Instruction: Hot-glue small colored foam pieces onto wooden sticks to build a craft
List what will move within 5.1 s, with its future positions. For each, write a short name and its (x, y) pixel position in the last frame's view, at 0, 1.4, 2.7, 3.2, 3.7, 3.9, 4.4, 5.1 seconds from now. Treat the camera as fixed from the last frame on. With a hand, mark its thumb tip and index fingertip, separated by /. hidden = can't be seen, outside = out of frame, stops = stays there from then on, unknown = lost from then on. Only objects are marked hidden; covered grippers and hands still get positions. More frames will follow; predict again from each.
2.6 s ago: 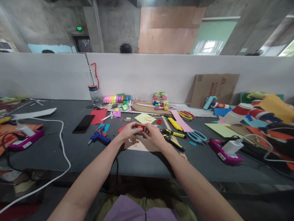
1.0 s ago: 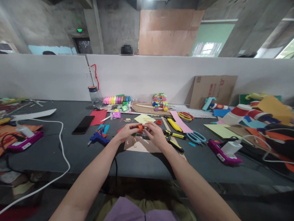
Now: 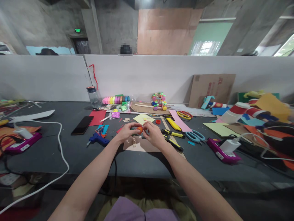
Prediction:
right hand: (143, 130)/(143, 131) (142, 130)/(141, 126) (142, 131)/(139, 125) (141, 131)/(140, 126) (143, 131)/(140, 125) (141, 131)/(140, 123) (143, 127)/(141, 124) (143, 127)/(142, 123)

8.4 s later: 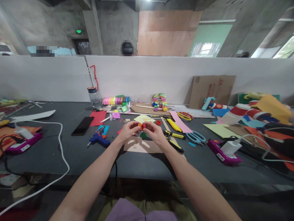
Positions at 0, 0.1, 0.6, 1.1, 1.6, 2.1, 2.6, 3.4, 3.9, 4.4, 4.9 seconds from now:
orange bottle cap: (140, 126) (140, 126) (137, 123) (136, 122) (134, 121) (132, 114) (109, 115) (121, 121) stops
red bottle cap: (144, 126) (144, 126) (144, 127) (142, 131) (141, 137) (143, 140) (143, 140) hidden hidden hidden hidden
blue hot glue gun: (98, 139) (98, 139) (98, 139) (98, 139) (98, 139) (98, 139) (93, 138) (141, 120) (139, 123) stops
left hand: (142, 127)/(141, 124) (140, 126)/(140, 124) (137, 123)/(137, 120) (136, 122)/(136, 119) (134, 121)/(133, 118) (133, 115)/(132, 111) (107, 118)/(109, 111) (119, 121)/(121, 120) stops
right hand: (143, 129)/(143, 124) (145, 128)/(144, 124) (145, 129)/(143, 124) (142, 133)/(140, 131) (139, 140)/(140, 139) (132, 127)/(131, 128) (95, 133)/(89, 134) (144, 121)/(137, 125) (141, 125)/(135, 130) stops

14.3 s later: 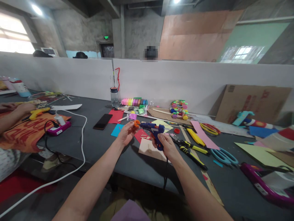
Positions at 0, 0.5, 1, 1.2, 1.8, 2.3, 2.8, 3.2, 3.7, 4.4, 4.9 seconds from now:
orange bottle cap: (136, 124) (137, 124) (138, 125) (138, 125) (137, 124) (136, 123) (136, 123) (135, 123) (135, 123) (112, 115) (122, 122)
blue hot glue gun: (154, 130) (154, 129) (155, 129) (155, 129) (155, 130) (154, 130) (154, 130) (154, 130) (155, 129) (145, 128) hidden
left hand: (135, 122)/(136, 121) (136, 123)/(137, 122) (136, 124)/(138, 122) (137, 124)/(138, 122) (134, 122)/(135, 121) (134, 122)/(135, 121) (133, 122)/(134, 121) (133, 122)/(134, 121) (133, 122)/(134, 121) (109, 115)/(111, 114) (119, 120)/(122, 119)
right hand: (158, 134)/(154, 142) (158, 134)/(155, 141) (159, 134)/(155, 141) (159, 134)/(155, 142) (158, 134)/(155, 141) (157, 134)/(154, 141) (158, 134)/(155, 142) (158, 134)/(156, 142) (159, 133)/(156, 140) (145, 132)/(144, 137) (118, 138)/(120, 136)

